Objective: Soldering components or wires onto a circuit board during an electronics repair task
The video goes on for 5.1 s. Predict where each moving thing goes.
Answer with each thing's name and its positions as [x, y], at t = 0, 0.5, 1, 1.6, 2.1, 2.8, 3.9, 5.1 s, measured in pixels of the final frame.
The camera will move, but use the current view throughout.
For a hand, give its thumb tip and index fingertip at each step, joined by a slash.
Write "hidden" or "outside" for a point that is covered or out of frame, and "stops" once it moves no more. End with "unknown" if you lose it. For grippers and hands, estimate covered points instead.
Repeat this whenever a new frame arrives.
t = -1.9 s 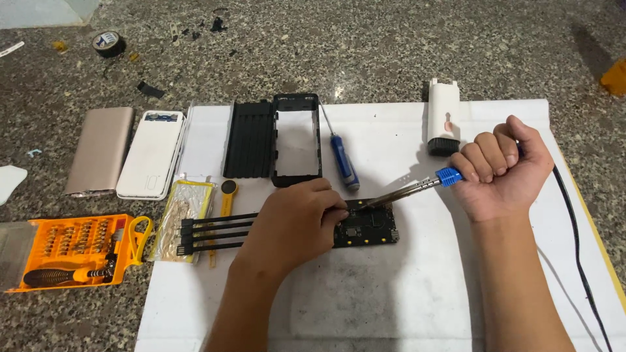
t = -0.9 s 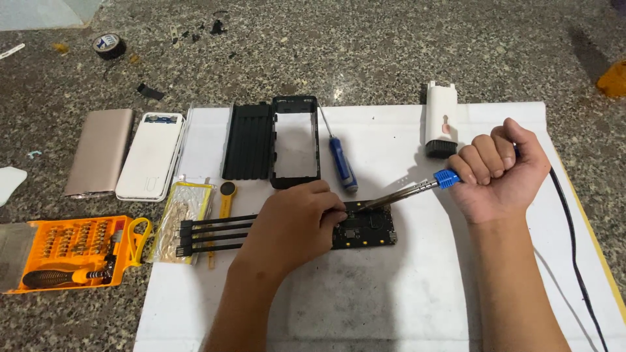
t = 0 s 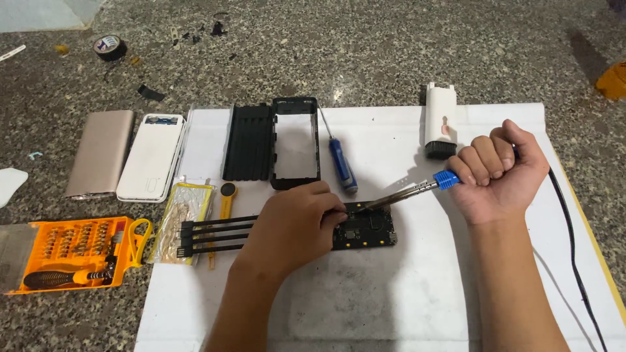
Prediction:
left hand: [339, 214]/[338, 219] [339, 215]/[336, 221] [339, 215]/[338, 219] [339, 215]/[340, 220] [338, 216]/[338, 221] [338, 216]/[342, 222] [343, 215]/[349, 211] [342, 215]/[352, 214]

